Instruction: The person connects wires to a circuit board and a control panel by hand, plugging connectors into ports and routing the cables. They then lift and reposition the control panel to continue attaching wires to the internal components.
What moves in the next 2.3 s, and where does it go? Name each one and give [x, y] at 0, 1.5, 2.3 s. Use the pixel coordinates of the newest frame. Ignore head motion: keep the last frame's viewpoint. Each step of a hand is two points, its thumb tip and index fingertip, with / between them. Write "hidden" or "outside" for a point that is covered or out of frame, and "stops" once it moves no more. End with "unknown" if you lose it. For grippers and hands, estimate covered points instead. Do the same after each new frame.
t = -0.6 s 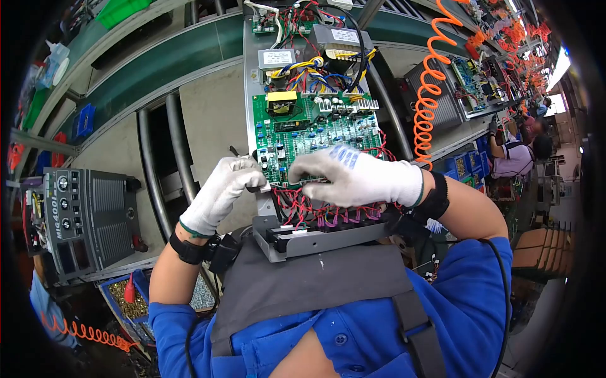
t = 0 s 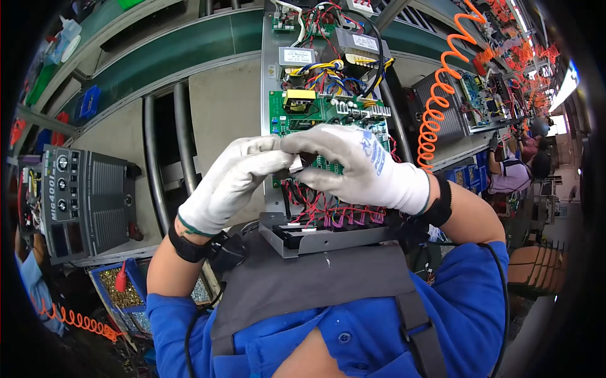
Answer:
gray metal control panel: [329, 235] [329, 235] [355, 243]
left hand: [286, 151]/[295, 160] [262, 236]/[265, 204] [280, 249]/[276, 237]
right hand: [302, 173]/[285, 140] [325, 163]/[330, 145] [430, 238]/[424, 211]

